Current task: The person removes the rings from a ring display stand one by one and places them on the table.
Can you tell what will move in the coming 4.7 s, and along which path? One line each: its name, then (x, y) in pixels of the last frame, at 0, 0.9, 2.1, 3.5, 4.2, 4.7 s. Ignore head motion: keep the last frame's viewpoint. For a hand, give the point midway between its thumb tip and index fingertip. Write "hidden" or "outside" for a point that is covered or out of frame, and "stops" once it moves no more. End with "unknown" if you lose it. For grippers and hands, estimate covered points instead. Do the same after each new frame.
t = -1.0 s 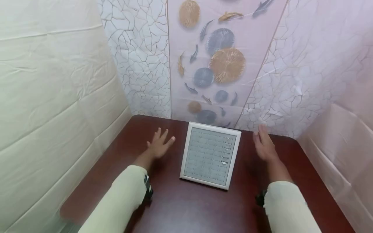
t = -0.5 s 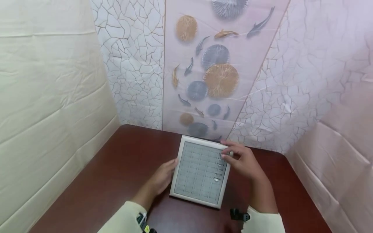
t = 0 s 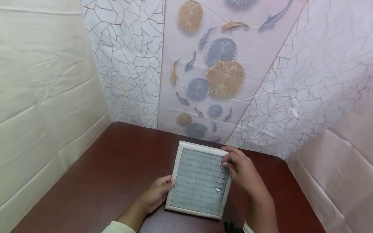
gold ring: (225, 162) (243, 152) (233, 180) stops
right hand: (226, 163) (247, 158) (238, 181) (242, 156) (224, 166) (224, 166)

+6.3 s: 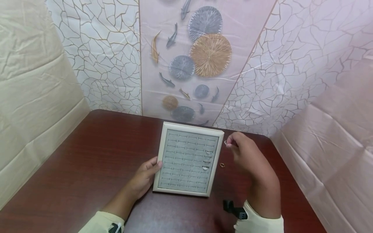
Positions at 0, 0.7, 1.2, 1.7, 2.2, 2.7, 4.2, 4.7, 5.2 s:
silver ring: (226, 142) (229, 157) (224, 163) (224, 168) (222, 170) stops
right hand: (231, 146) (234, 159) (231, 164) (232, 168) (228, 169) unknown

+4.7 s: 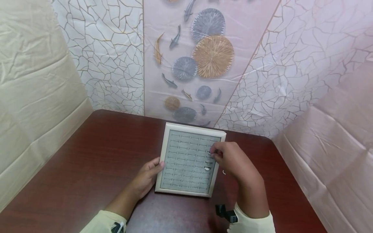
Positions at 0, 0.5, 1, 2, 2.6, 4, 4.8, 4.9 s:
silver ring: (211, 153) (211, 153) (211, 153) (214, 153) (226, 151) (230, 161) (228, 166) (228, 167)
right hand: (216, 155) (217, 155) (218, 153) (221, 155) (230, 153) (233, 160) (235, 167) (235, 168)

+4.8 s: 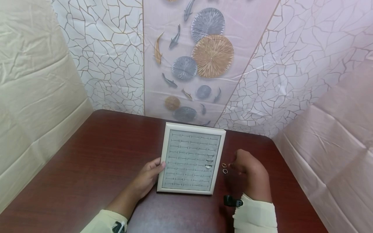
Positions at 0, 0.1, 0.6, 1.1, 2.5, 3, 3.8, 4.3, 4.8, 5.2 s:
right hand: (235, 166) (235, 167) (234, 169) (233, 167) (227, 157) (218, 158) (217, 158) (219, 157) stops

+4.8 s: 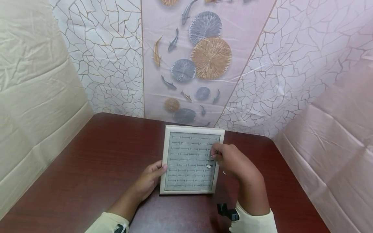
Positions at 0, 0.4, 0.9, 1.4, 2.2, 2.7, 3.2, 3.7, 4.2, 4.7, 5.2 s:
thin silver ring: (212, 155) (212, 155) (213, 155) (213, 155) (221, 161) (230, 168) (228, 176) (228, 178) stops
right hand: (219, 157) (220, 157) (221, 154) (220, 154) (227, 160) (236, 167) (234, 175) (234, 175) (226, 164) (212, 163) (214, 163)

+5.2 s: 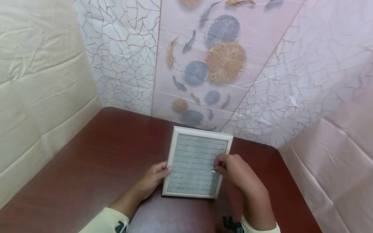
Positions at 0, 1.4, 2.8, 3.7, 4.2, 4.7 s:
dark patterned ring: (216, 166) (219, 165) (223, 170) (239, 188) (234, 190) (234, 191)
right hand: (222, 168) (224, 167) (226, 172) (245, 192) (241, 192) (240, 192)

